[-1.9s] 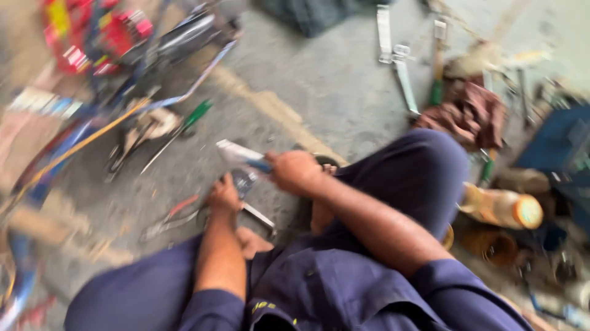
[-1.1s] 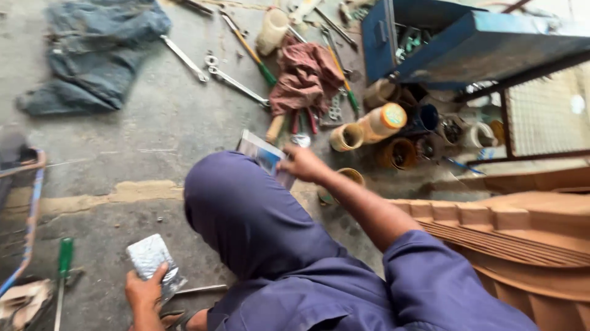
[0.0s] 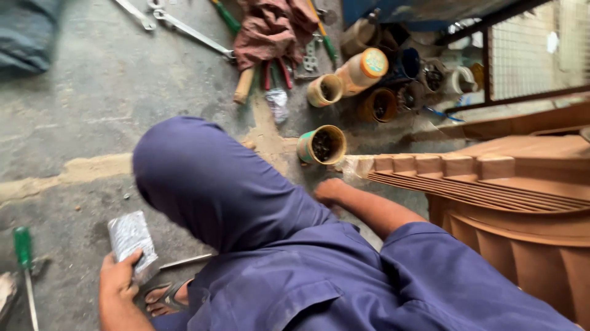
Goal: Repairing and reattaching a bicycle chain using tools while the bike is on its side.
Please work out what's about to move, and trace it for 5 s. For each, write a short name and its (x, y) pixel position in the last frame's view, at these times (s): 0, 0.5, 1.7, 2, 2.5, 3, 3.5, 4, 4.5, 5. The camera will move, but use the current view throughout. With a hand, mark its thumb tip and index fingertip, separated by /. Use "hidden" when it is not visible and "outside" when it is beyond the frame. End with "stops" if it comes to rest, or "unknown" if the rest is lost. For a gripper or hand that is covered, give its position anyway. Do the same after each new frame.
black bicycle chain: (133, 243) (114, 223) (131, 296) (77, 286) (64, 261) (58, 258) (69, 261) (93, 272) (60, 280) (94, 252)
clear plastic chain wrapper: (132, 239) (113, 221) (124, 296) (69, 290) (61, 257) (56, 265) hidden hidden hidden hidden
left hand: (142, 248)/(132, 244) (109, 233)/(88, 226) (108, 283)/(115, 281) (39, 313)/(45, 311) (78, 294)/(77, 278) (32, 311)/(50, 315) (58, 287)/(11, 294) (70, 279)/(56, 278) (67, 278)/(54, 279) (49, 301)/(33, 307)
right hand: (325, 203)/(323, 200) (298, 159)/(298, 156) (152, 295)/(131, 303) (106, 298)/(102, 282) (56, 200)/(48, 224) (63, 197)/(61, 202) (60, 216)/(62, 220) (47, 240)/(58, 234) (82, 286)/(53, 276) (151, 203)/(142, 191)

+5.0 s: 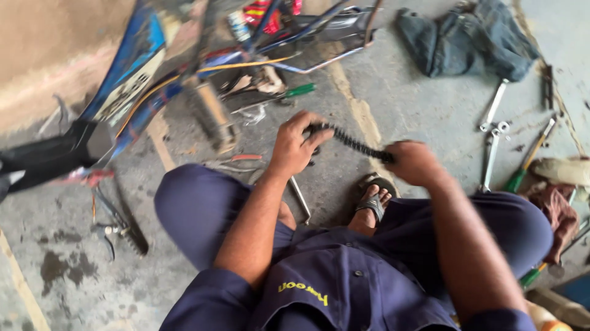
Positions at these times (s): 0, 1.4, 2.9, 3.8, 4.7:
black bicycle chain: (350, 143) (317, 145) (286, 112) (301, 131) (314, 121)
red-handled pliers: (234, 163) (234, 163) hidden (378, 163) (333, 162)
left hand: (334, 135)/(326, 126) (316, 175)/(288, 161) (276, 96)/(274, 85) (303, 113)/(312, 96) (307, 122)/(324, 105)
right hand: (384, 163)/(387, 153) (324, 117)/(321, 112) (262, 201)/(260, 198) (363, 236)/(355, 203) (346, 194)/(331, 181)

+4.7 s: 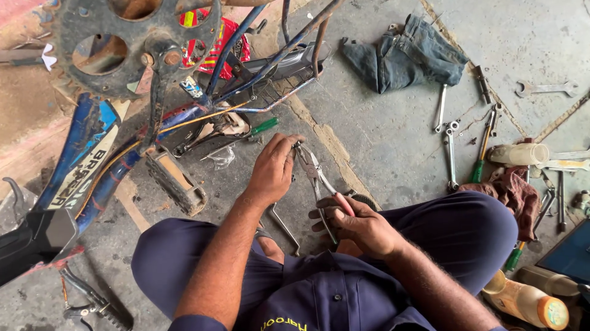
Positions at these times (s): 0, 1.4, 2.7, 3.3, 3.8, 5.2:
black bicycle chain: (295, 152) (297, 157) (291, 165) (291, 163) (275, 164) (282, 184)
red-handled pliers: (320, 184) (323, 189) (301, 223) stops
small chain master link pieces: hidden hidden (305, 167) (298, 165) (314, 166) (318, 171)
left hand: (288, 154)/(301, 137) (292, 158)/(304, 141) (293, 156)/(295, 149) (291, 162)/(288, 156) (273, 156)/(269, 154) (271, 187)/(266, 164)
right hand: (337, 211)/(320, 204) (347, 207)/(333, 211) (313, 166)/(311, 163) (296, 164)/(295, 156) (310, 159)/(309, 158) (285, 175)/(281, 176)

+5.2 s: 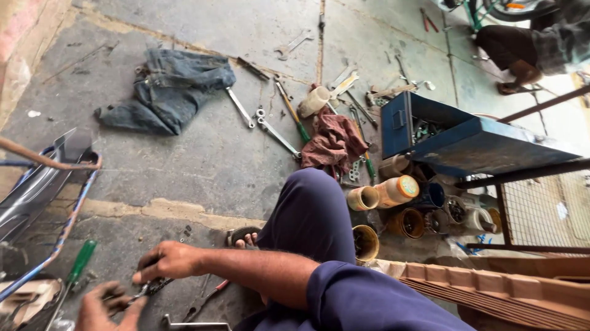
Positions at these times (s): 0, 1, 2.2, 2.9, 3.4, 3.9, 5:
black bicycle chain: (147, 288) (113, 274) (108, 299) (50, 256) outside outside outside
left hand: (141, 299)/(114, 286) (91, 287)/(59, 285) (104, 311)/(92, 313) outside outside outside outside
right hand: (135, 285)/(137, 284) (153, 282)/(140, 264) (137, 297)/(121, 277) unknown

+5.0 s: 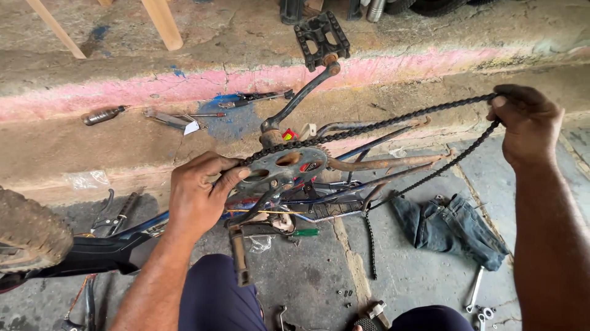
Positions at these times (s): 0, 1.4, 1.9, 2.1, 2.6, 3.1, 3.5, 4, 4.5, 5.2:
black bicycle chain: (387, 122) (412, 137) (400, 138) (396, 139) (386, 140) (388, 147) (333, 153) (305, 138) (260, 135) (231, 167)
bicycle crankset with chainring and pedals: (279, 170) (279, 170) (272, 172) (270, 173) (264, 175) (274, 165) (284, 155) (267, 163) (256, 160) (250, 175)
left hand: (247, 171)/(239, 164) (230, 164)/(218, 162) (349, 208)/(338, 192) (371, 179)/(357, 172) (302, 207)/(296, 205) (196, 229)/(196, 214) (218, 179)/(216, 169) (215, 193)/(208, 188) (190, 213)/(193, 205) (217, 209)/(216, 194)
right hand: (494, 104)/(497, 93) (508, 82)/(504, 83) unknown

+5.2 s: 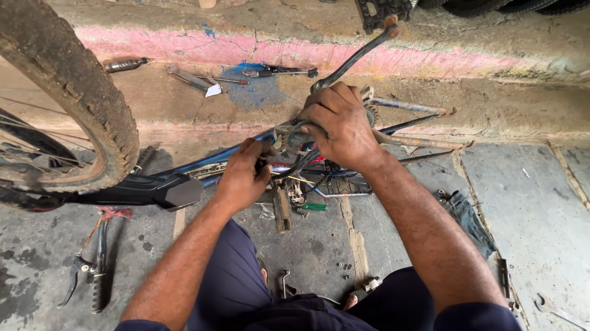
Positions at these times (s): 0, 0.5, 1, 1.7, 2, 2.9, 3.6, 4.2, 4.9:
black bicycle chain: (295, 127) (290, 121) (291, 123) (293, 122) (291, 123) (298, 119) (282, 146) stops
left hand: (269, 166)/(270, 152) (282, 147)/(281, 151) (280, 146)/(276, 149) (280, 147)/(273, 154) (283, 152)/(276, 151) (272, 153)/(280, 131) (267, 136)/(279, 126) (275, 140)/(277, 125) (279, 137)/(279, 122)

